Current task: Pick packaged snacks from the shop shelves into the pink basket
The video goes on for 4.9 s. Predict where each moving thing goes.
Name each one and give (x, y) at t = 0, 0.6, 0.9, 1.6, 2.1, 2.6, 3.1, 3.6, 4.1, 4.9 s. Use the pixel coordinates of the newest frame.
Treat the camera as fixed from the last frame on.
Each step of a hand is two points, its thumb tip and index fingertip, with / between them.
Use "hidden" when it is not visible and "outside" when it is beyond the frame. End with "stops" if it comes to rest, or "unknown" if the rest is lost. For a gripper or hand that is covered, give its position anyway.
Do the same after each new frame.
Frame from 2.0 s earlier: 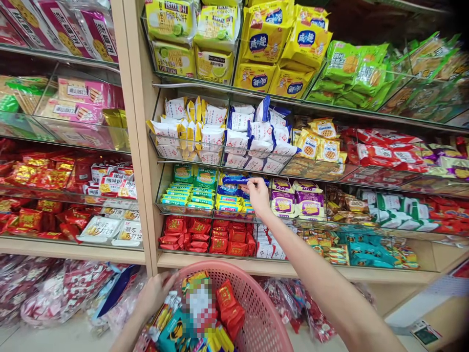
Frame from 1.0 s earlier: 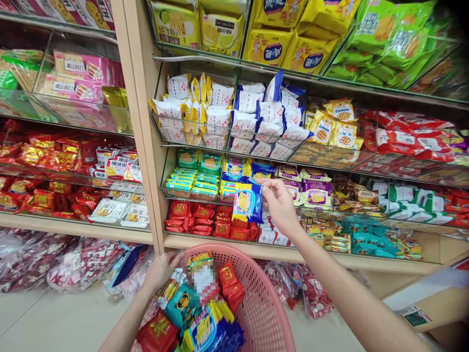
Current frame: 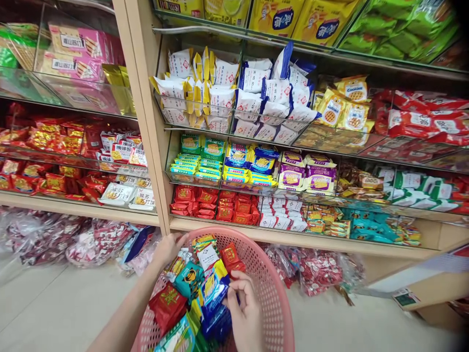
pink plastic basket: (216, 301) (217, 300) (218, 298) (221, 274) (223, 271) stops
blue and yellow cracker packet: hidden (209, 293) (210, 293) (208, 285) stops
blue and yellow cracker packet: (264, 159) (264, 159) (264, 159) (264, 159) (264, 151) (263, 150) (250, 146) (236, 145) (234, 146) (238, 148)

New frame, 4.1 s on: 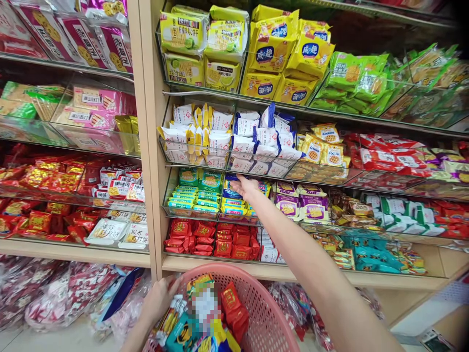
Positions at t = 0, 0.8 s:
right hand: (237, 171)/(237, 177) (231, 191)/(233, 197)

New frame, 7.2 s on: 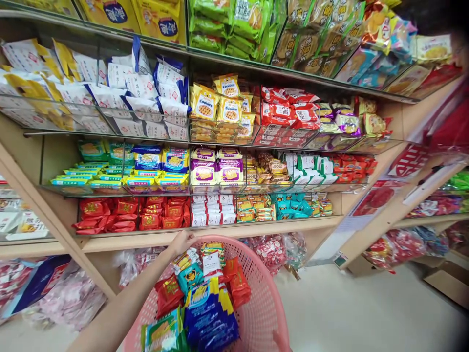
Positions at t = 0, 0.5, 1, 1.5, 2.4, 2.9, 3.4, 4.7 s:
pink plastic basket: (211, 308) (209, 285) (210, 281) (211, 278) (210, 284) (210, 291) (204, 318) (200, 334)
blue and yellow cracker packet: (203, 298) (199, 292) (200, 292) (198, 291) (198, 292) (198, 292) (198, 294) (193, 299)
purple and cream biscuit packet: (230, 173) (230, 173) (230, 173) (230, 173) (229, 173) (235, 165) (247, 252) (213, 343)
left hand: (201, 237)/(192, 245) (180, 245)/(182, 244) (176, 247)/(180, 243) (172, 250)/(175, 246) stops

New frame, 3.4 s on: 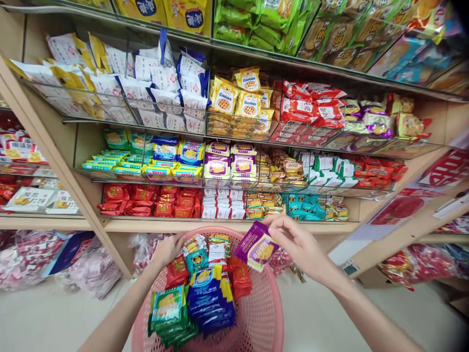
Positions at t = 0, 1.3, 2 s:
pink plastic basket: (209, 303) (208, 315) (208, 315)
purple and cream biscuit packet: (256, 246) (219, 324) (209, 321)
right hand: (271, 229)/(272, 236) (217, 292)/(216, 282) (219, 326)/(217, 308)

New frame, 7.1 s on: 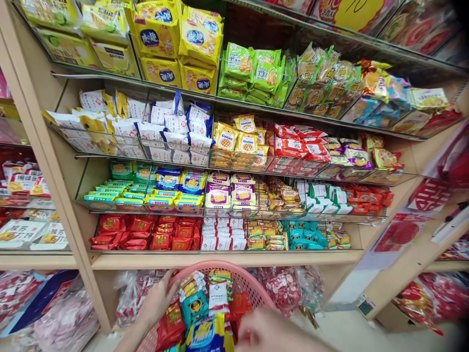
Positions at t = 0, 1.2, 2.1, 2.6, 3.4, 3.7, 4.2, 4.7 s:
pink plastic basket: (214, 321) (217, 317) (217, 319) (217, 322) outside outside outside outside
purple and cream biscuit packet: (218, 197) (218, 197) (221, 195) (222, 195) (251, 321) outside outside outside

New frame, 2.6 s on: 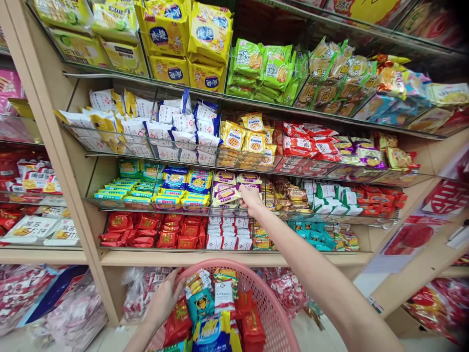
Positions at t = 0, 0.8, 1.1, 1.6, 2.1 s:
pink plastic basket: (223, 321) outside outside outside outside
purple and cream biscuit packet: (228, 195) (258, 322) outside outside outside
right hand: (239, 189)/(242, 191) (275, 307)/(280, 314) outside outside outside

